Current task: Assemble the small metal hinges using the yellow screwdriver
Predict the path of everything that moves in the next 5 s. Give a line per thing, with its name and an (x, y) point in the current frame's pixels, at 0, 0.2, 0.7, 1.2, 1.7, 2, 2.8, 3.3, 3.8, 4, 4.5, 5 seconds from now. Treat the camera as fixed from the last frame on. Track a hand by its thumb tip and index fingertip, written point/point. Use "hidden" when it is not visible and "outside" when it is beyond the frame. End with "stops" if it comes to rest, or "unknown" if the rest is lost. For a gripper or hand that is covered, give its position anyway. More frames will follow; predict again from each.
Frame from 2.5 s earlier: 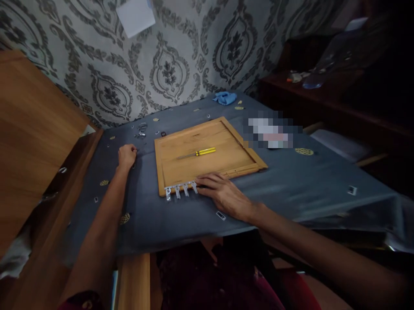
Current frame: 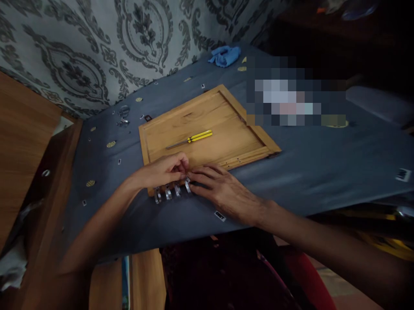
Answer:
left hand: (186, 176)/(187, 170) (186, 176)/(187, 170) (187, 177)/(187, 169) (186, 176)/(187, 168) (187, 176)/(188, 168) (190, 178)/(188, 169) (187, 197)/(179, 170) (188, 192)/(180, 166) (187, 192)/(179, 166) (189, 192)/(180, 166) (190, 193)/(179, 167) (189, 193)/(180, 171)
right hand: (200, 192)/(186, 189) (200, 192)/(187, 189) (199, 193)/(187, 188) (198, 192)/(187, 188) (198, 192)/(186, 188) (198, 192)/(186, 188) (198, 192)/(186, 189) (198, 192)/(186, 188) (202, 191)/(186, 189) (210, 165)/(189, 165) (201, 137)/(197, 137) (193, 77)/(198, 107)

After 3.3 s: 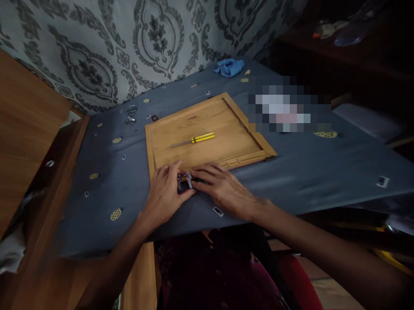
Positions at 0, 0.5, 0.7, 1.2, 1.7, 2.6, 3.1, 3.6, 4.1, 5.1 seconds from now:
yellow and black screwdriver: (196, 139) (196, 139) (196, 139) (195, 137) (198, 132) (187, 148) (184, 151) (184, 153) (180, 154) (171, 152)
right hand: (199, 189)/(188, 185) (203, 188)/(188, 186) (212, 164)/(192, 162) (205, 138)/(201, 138) (207, 82)/(207, 109) (188, 133)/(191, 137) (183, 139)/(188, 142) (179, 146)/(186, 145) (174, 152)/(179, 150) (163, 154)/(178, 144)

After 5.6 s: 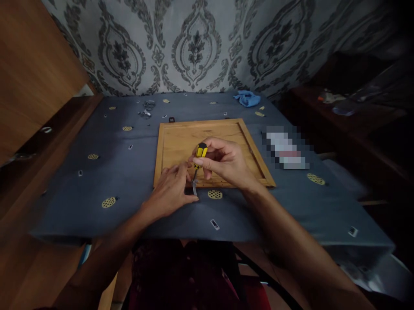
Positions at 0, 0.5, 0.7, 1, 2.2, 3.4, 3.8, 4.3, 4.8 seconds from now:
yellow and black screwdriver: (199, 159) (212, 153) (210, 155) (205, 158) (206, 160) (202, 163) (201, 163) (202, 161) (207, 158)
right hand: (191, 162)/(198, 159) (207, 146)/(219, 147) (206, 146)/(217, 149) (197, 153)/(212, 153) (196, 155)/(211, 154) (195, 165)/(201, 163) (198, 163)/(197, 159) (199, 160)/(196, 157) (200, 159)/(212, 156)

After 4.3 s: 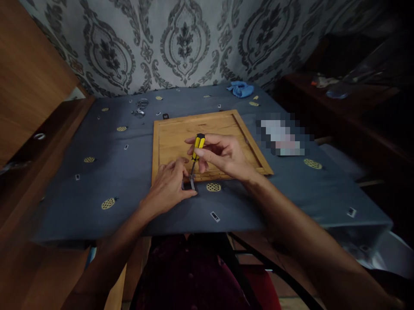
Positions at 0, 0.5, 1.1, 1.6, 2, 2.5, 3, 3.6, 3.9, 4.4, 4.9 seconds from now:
right hand: (192, 153)/(191, 150) (193, 151)/(206, 148) (189, 157)/(194, 151) (186, 166)/(193, 158) (186, 164)/(195, 155) (187, 159)/(200, 152) (187, 154)/(203, 152) (186, 162)/(191, 155) (186, 161)/(192, 153) (187, 158)/(207, 149) (184, 161)/(201, 151)

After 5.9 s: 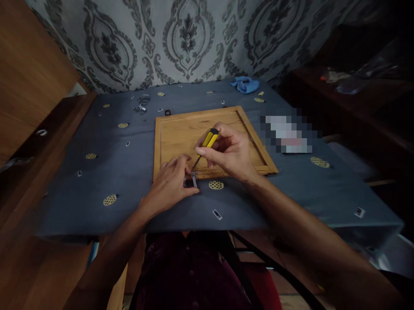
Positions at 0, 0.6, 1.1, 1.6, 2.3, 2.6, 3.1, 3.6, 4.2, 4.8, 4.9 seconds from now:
right hand: (192, 154)/(210, 146) (188, 155)/(205, 148) (192, 161)/(198, 150) (192, 161)/(203, 150) (190, 157)/(204, 149) (195, 148)/(191, 146) (191, 157)/(202, 150) (193, 150)/(208, 146) (192, 153)/(203, 147) (196, 152)/(196, 144) (197, 150)/(196, 145)

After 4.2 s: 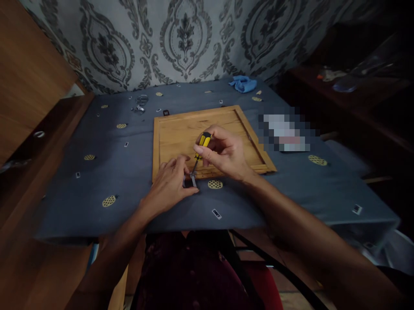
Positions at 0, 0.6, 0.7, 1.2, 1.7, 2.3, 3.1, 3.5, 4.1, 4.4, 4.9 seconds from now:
right hand: (190, 153)/(201, 146) (194, 151)/(194, 144) (195, 150)/(194, 145) (195, 147)/(212, 142) (194, 151)/(199, 144) (201, 142)/(207, 140) (195, 151)/(193, 145) (191, 158)/(201, 149) stops

